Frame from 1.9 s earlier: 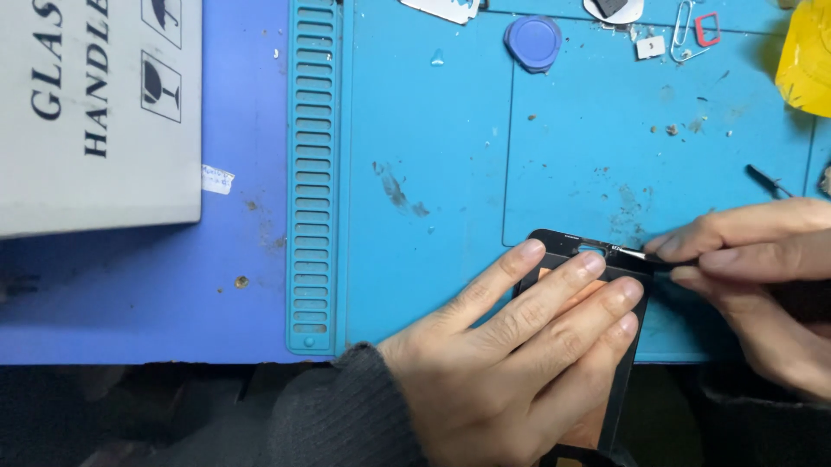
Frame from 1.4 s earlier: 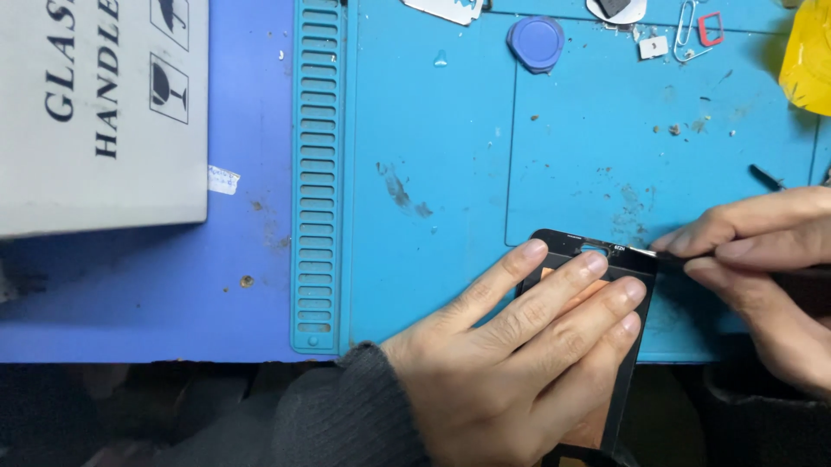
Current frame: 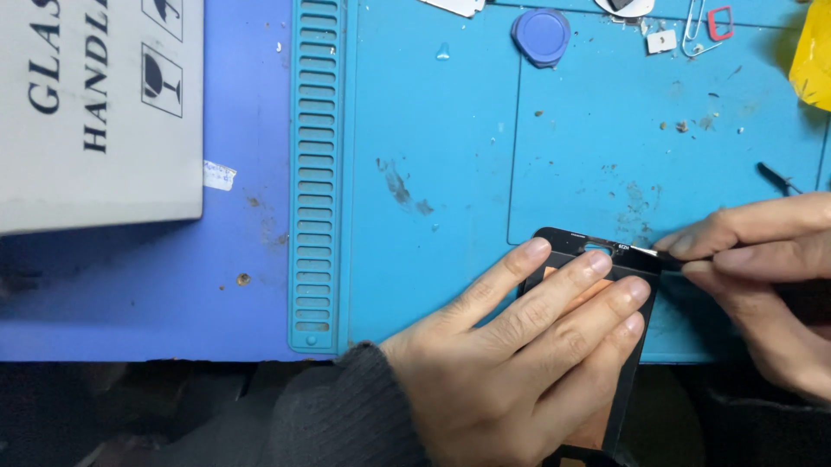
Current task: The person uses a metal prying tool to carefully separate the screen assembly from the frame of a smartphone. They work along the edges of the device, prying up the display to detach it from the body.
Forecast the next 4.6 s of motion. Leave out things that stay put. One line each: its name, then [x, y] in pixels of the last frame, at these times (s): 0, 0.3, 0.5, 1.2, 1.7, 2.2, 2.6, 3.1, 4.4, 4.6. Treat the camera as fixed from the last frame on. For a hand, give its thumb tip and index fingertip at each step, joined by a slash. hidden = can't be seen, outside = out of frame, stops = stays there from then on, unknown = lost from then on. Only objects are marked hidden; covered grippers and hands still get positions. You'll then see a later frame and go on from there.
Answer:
black-handled metal prying blade: [702, 262] [703, 263] [750, 247] [806, 216] outside outside outside [707, 270] stops
left hand: [594, 390]/[638, 320] [592, 389]/[636, 322] [602, 388]/[638, 326] [618, 406]/[659, 359] [619, 412]/[665, 361] [627, 409]/[676, 360] [625, 405]/[671, 354] [620, 384]/[650, 335] [610, 391]/[632, 327] [609, 397]/[631, 333]
right hand: [699, 259]/[694, 255] [694, 251]/[693, 260] [750, 241]/[741, 231] [766, 201]/[778, 212] [762, 205]/[736, 177] [810, 225]/[743, 191] outside/[754, 204] [701, 277]/[689, 258] [697, 269]/[693, 274] [698, 269]/[691, 276]

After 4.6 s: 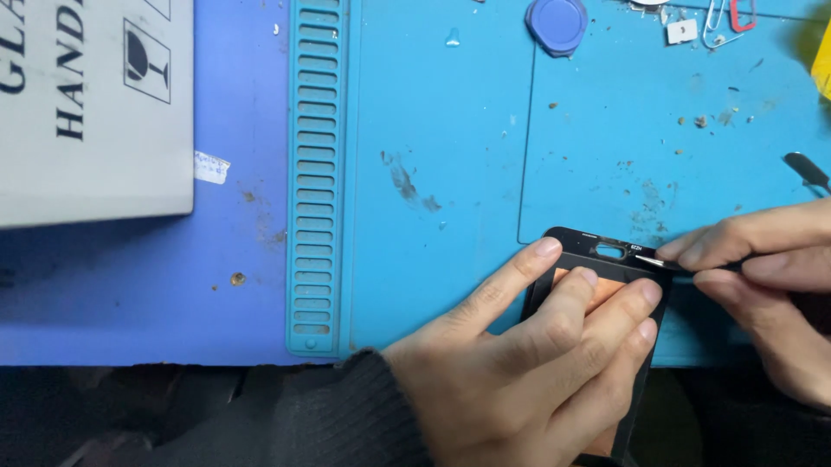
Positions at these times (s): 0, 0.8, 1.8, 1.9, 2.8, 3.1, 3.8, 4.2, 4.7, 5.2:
left hand: [621, 401]/[643, 332] [618, 383]/[644, 331] [617, 377]/[647, 328] [620, 384]/[651, 329] [614, 382]/[649, 329] [611, 383]/[647, 329] [619, 380]/[648, 330] [626, 384]/[656, 328] [628, 381]/[658, 333] [630, 386]/[662, 332]
right hand: [710, 265]/[701, 271] [708, 265]/[722, 268] [700, 268]/[700, 259] [700, 267]/[702, 262] [692, 267]/[691, 261] [686, 264]/[680, 259] [693, 266]/[689, 259] [698, 260]/[690, 255] [695, 264]/[697, 268] [697, 251]/[693, 257]

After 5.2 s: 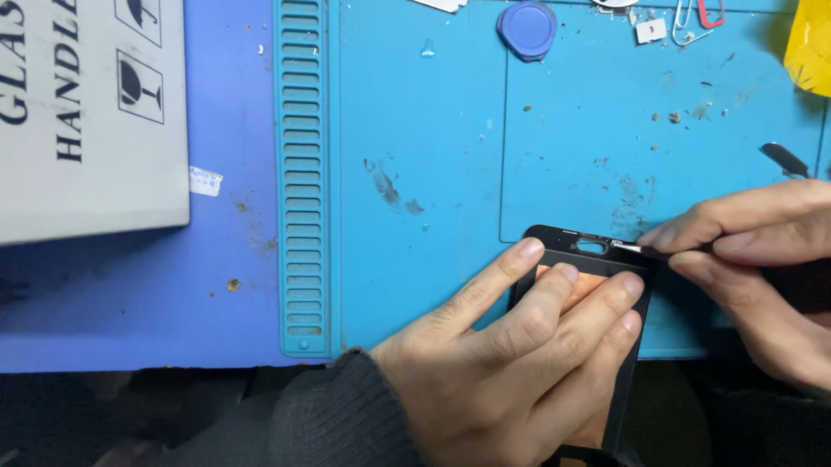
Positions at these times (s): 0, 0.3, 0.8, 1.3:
right hand: [674, 245]/[670, 250] [679, 250]/[686, 258] [679, 249]/[695, 258] [679, 247]/[674, 255]

